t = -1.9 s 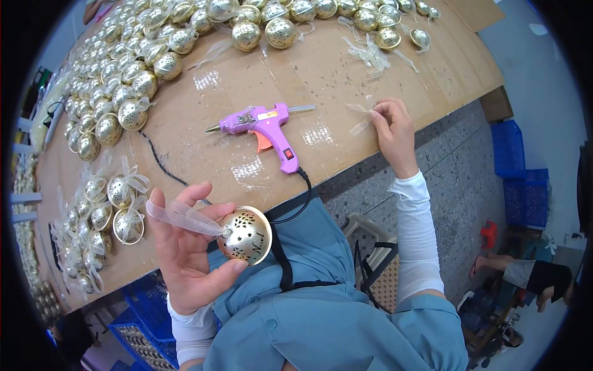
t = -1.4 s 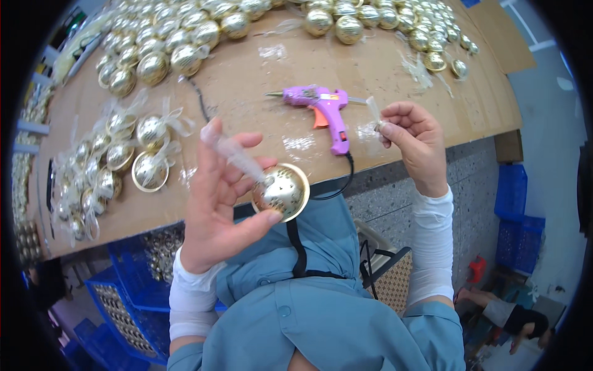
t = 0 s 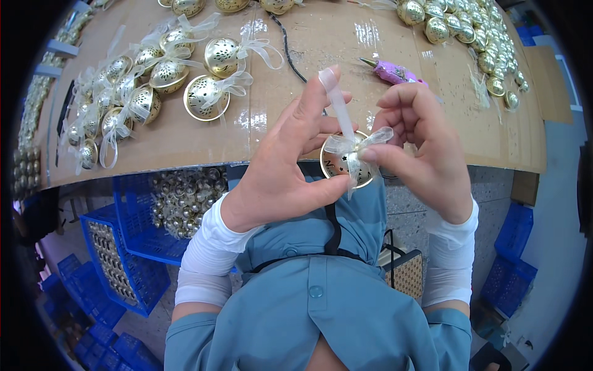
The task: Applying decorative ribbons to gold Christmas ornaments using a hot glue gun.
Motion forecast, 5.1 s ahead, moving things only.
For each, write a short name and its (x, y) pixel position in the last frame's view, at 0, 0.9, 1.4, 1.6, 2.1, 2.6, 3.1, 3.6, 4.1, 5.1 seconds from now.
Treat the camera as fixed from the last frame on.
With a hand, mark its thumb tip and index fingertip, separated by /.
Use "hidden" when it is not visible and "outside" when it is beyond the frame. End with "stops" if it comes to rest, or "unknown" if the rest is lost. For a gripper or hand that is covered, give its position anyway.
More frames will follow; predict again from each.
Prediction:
gold ornament with ribbon loop: (347, 160) (344, 158) (197, 158) (170, 134) (160, 96) (170, 107) stops
gold ornament with ribbon loop: (436, 30) (436, 30) (436, 30) (441, 29) (444, 37) (417, 118) (429, 140) (409, 156) (402, 165) (399, 171)
sheer white ribbon bow: (357, 148) (358, 154) (170, 161) (154, 133) (158, 119) (161, 106) stops
left hand: (342, 178)/(324, 65) (339, 176)/(328, 71) (208, 193)/(127, 109) (179, 149)/(122, 109) (155, 109)/(118, 92) (340, 105)/(344, 49) (320, 158)/(317, 149) (367, 175)/(368, 150) (357, 167)/(357, 158) (300, 142)/(315, 157)
right hand: (372, 155)/(385, 106) (361, 158)/(365, 98) (432, 51)/(439, 31) (435, 38)/(445, 19) (445, 52)/(445, 23) (416, 153)/(425, 72) (446, 173)/(415, 98) (427, 194)/(399, 114) (410, 213)/(395, 126) (407, 216)/(390, 131)

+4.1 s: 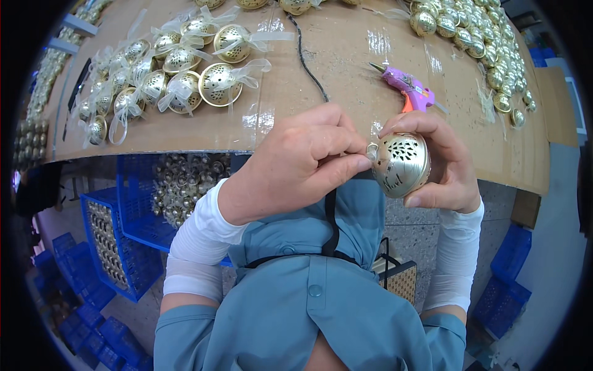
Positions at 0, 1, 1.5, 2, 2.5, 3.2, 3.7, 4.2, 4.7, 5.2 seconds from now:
pink hot glue gun: (410, 89) (410, 89) (410, 89) (410, 89) (410, 89) (410, 89) (411, 92) (450, 129) (428, 159) (430, 156)
gold ornament with ribbon loop: (401, 164) (396, 171) (392, 174) (387, 171) (380, 166) (367, 159) (348, 157) (342, 158) (344, 160) (345, 164)
left hand: (357, 163)/(357, 154) (303, 133)/(316, 149) (301, 120)/(333, 116) (341, 153)/(332, 85) (346, 160)/(320, 85) (347, 173)/(307, 82) (338, 171)/(286, 70) (334, 169)/(292, 63) (336, 172)/(302, 65) (337, 174)/(303, 67)
right hand: (406, 212)/(396, 126) (403, 215)/(392, 132) (405, 213)/(389, 132) (399, 210)/(384, 131) (387, 208)/(382, 132) (358, 197)/(380, 131) (419, 121)/(426, 125) (442, 157)/(434, 124) (423, 191)/(427, 152) (423, 191)/(428, 151)

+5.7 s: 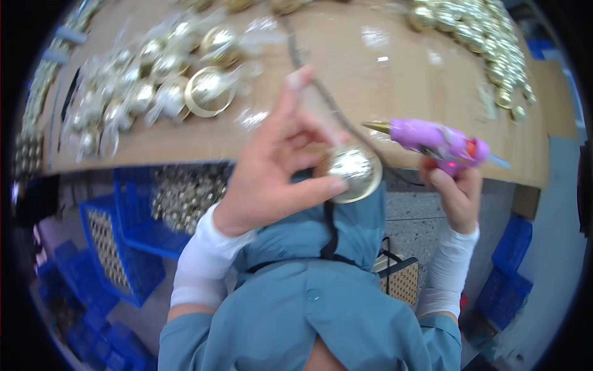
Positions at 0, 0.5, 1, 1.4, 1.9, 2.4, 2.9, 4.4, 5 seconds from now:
pink hot glue gun: (439, 145) (415, 86) stops
gold ornament with ribbon loop: (349, 172) (356, 149) (388, 141) (386, 138) (382, 141) (385, 148) (379, 151) (346, 177) (349, 180)
sheer white ribbon bow: hidden hidden (471, 108) (461, 134) (461, 134) (458, 118) (454, 114) (357, 175) (351, 166)
left hand: (332, 186)/(291, 71) (346, 162)/(297, 52) (386, 149)/(337, 48) (386, 148)/(335, 46) (380, 151)/(329, 48) (381, 159)/(329, 47) (373, 164)/(322, 51) (345, 188)/(353, 94) (340, 192)/(321, 82)
right hand: (432, 167)/(428, 138) (477, 115)/(475, 114) (477, 117)/(477, 118) (475, 144)/(476, 142) (474, 144)/(478, 139) (466, 132)/(466, 130) (458, 119)/(458, 119) (372, 171)/(381, 148) (371, 171)/(379, 120)

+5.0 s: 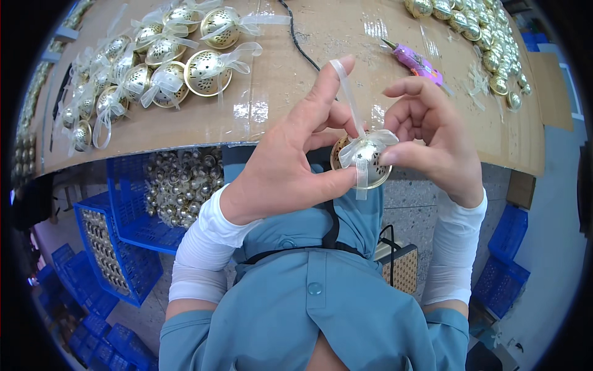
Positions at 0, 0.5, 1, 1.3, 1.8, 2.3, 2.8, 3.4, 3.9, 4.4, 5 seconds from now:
gold ornament with ribbon loop: (361, 160) (362, 154) (360, 150) (206, 98) (125, 4) (130, 25) stops
gold ornament with ribbon loop: outside outside outside outside outside outside (416, 16) (432, 86) (410, 115) (402, 122) (363, 123)
sheer white ribbon bow: (365, 145) (368, 146) (363, 138) (170, 105) hidden hidden hidden hidden hidden hidden hidden
left hand: (353, 171)/(335, 59) (353, 170)/(345, 59) (352, 167)/(336, 53) (183, 125)/(111, 43) unknown
right hand: (384, 151)/(391, 100) (376, 153)/(379, 96) (388, 147)/(383, 76) (444, 73)/(444, 37) outside outside (445, 19)/outside (440, 83)/(412, 40) (420, 116)/(387, 80) (399, 134)/(391, 85) (445, 96)/(444, 90)

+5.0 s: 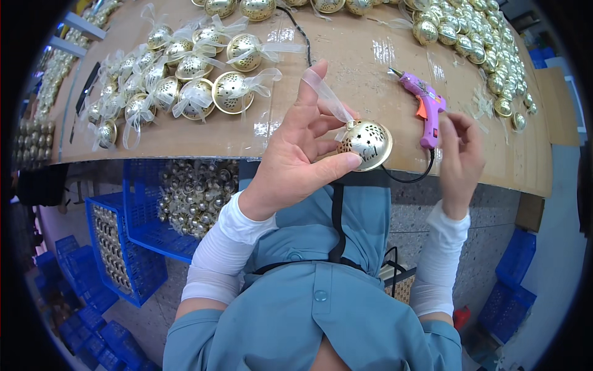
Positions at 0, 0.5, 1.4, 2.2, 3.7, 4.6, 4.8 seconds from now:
pink hot glue gun: (426, 98) (442, 111) (431, 159) (434, 162) (412, 99) stops
gold ornament with ribbon loop: (365, 146) (343, 155) hidden (352, 166) (385, 154) (369, 160) (359, 162)
sheer white ribbon bow: hidden hidden hidden hidden (465, 118) (374, 174) (366, 166)
left hand: (353, 160)/(316, 62) (338, 166)/(310, 65) unknown
right hand: (443, 121)/(445, 115) (449, 129)/(439, 121) (428, 189)/(437, 151) (429, 190)/(438, 159) (472, 122)/(473, 120) (387, 174)/(394, 162) (381, 171)/(396, 149)

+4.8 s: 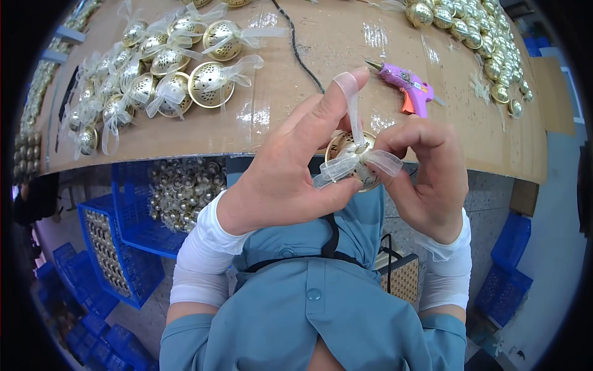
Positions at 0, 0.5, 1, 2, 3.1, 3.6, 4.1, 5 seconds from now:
gold ornament with ribbon loop: (354, 160) (356, 164) (355, 158) (124, 36) (103, 41) stops
gold ornament with ribbon loop: hidden hidden hidden outside (414, 116) (384, 140) (376, 138) (344, 150)
sheer white ribbon bow: (360, 160) (364, 156) (347, 141) (130, 23) hidden hidden hidden hidden
left hand: (350, 185)/(345, 69) (352, 189)/(347, 73) (349, 179)/(324, 61) (125, 36)/(113, 17) (355, 127)/(359, 96) (272, 70)/(305, 61) (336, 132)/(298, 39) (342, 159)/(284, 46)
right hand: (377, 164)/(394, 141) (375, 163)/(393, 132) (413, 134)/(414, 94) (245, 0)/outside (416, 178)/(395, 72) (378, 187)/(381, 99) (352, 171)/(390, 103) (414, 114)/(419, 111)

